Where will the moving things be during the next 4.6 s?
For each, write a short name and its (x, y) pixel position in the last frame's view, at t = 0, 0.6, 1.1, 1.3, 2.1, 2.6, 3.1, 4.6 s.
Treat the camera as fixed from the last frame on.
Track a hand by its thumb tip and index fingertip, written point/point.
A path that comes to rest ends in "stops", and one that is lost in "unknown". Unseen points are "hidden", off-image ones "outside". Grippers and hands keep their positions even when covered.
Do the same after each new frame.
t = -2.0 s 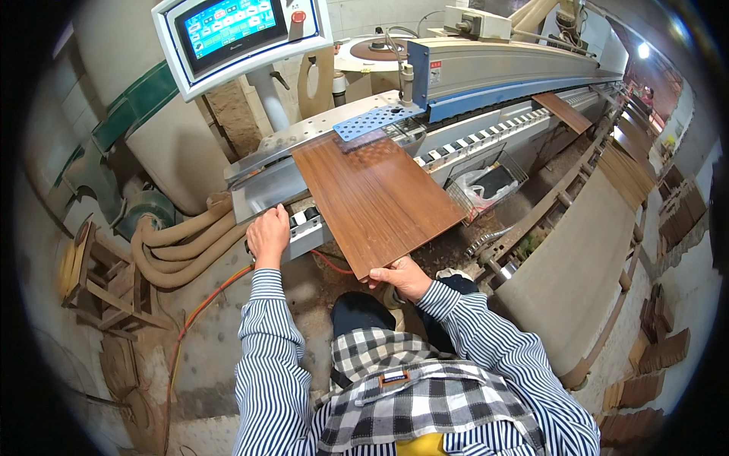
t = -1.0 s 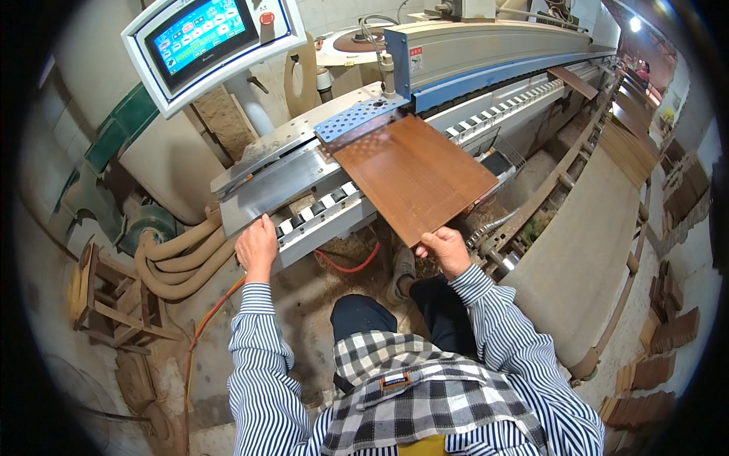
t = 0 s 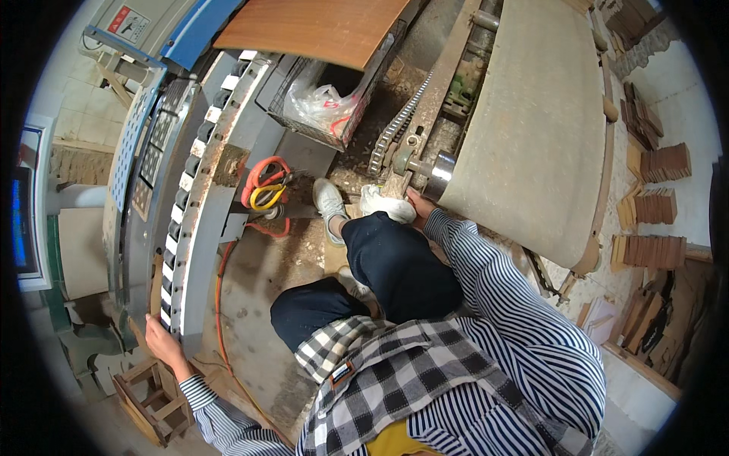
left hand: (146, 315)/(157, 318) (150, 311)/(161, 314) (155, 303)/(167, 313) (155, 304)/(167, 314) stops

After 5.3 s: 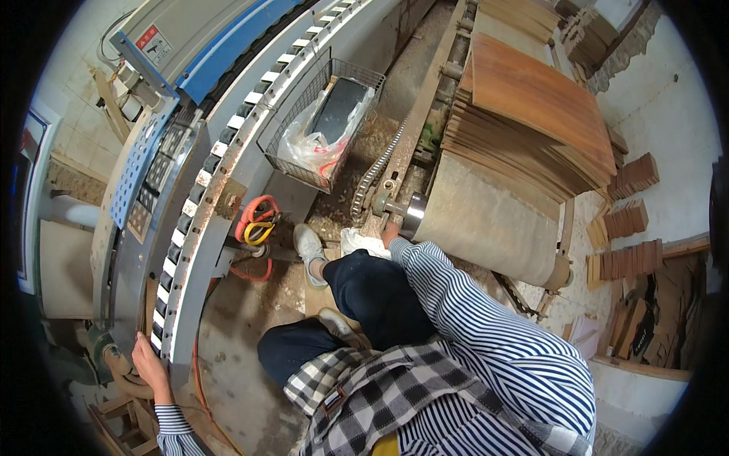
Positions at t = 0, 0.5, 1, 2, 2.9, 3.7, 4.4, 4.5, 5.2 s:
brown wood-grain panel: (539, 100) (539, 100) (539, 100) (547, 169) (209, 312) (148, 372) (189, 249) (387, 66) (387, 66)
brown wood-grain panel: hidden hidden hidden hidden (540, 178) (540, 178) (540, 178) (540, 178) (535, 158)
left hand: (138, 333)/(148, 343) (138, 333)/(148, 344) (140, 333)/(148, 343) (139, 319)/(144, 322) (143, 323)/(153, 327) (144, 321)/(157, 326) (142, 326)/(150, 331) (139, 326)/(147, 332) (139, 318)/(145, 320)
right hand: (381, 238)/(379, 231) (382, 238)/(380, 231) (378, 228)/(382, 227) (607, 243)/(601, 249) (340, 310)/(323, 293) (245, 337)/(237, 331) (278, 238)/(284, 250) (312, 208)/(309, 220) (586, 250)/(595, 236)

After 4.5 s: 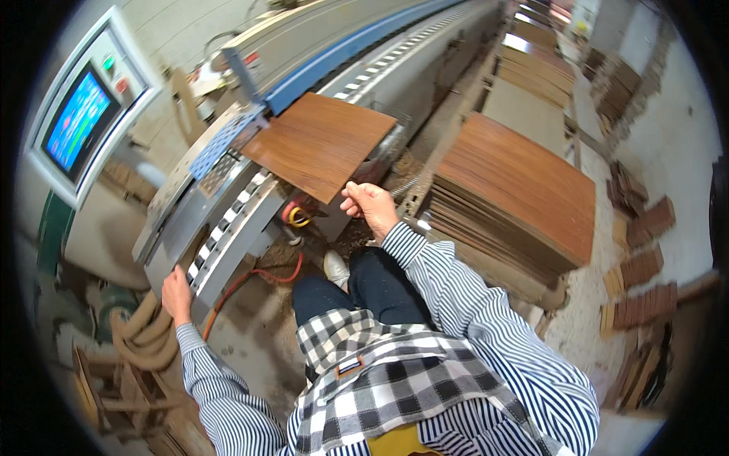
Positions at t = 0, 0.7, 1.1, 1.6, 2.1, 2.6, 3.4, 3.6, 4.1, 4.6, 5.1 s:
brown wood-grain panel: (522, 182) (524, 176) (522, 175) (497, 190) (288, 222) (220, 237) (212, 244) (210, 245) (245, 201) (375, 87) (375, 87)
right hand: (351, 189)/(347, 200) (573, 252)/(584, 244) (565, 237)/(551, 242) (515, 257)/(514, 234) (369, 268)/(358, 244) (276, 285)/(273, 289) (264, 301)/(269, 308) (264, 298)/(268, 308) (304, 241)/(305, 253) (381, 198)/(373, 203) (571, 252)/(584, 247)

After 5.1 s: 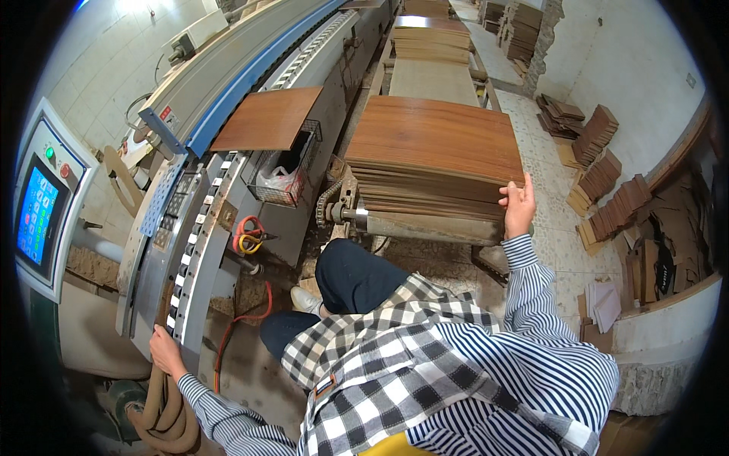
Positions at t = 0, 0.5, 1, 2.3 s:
brown wood-grain panel: (437, 137) (411, 149) (342, 173) (188, 270)
right hand: (512, 184)/(525, 174) (462, 208)/(458, 205) (413, 233)/(404, 215) (235, 327)/(244, 338)

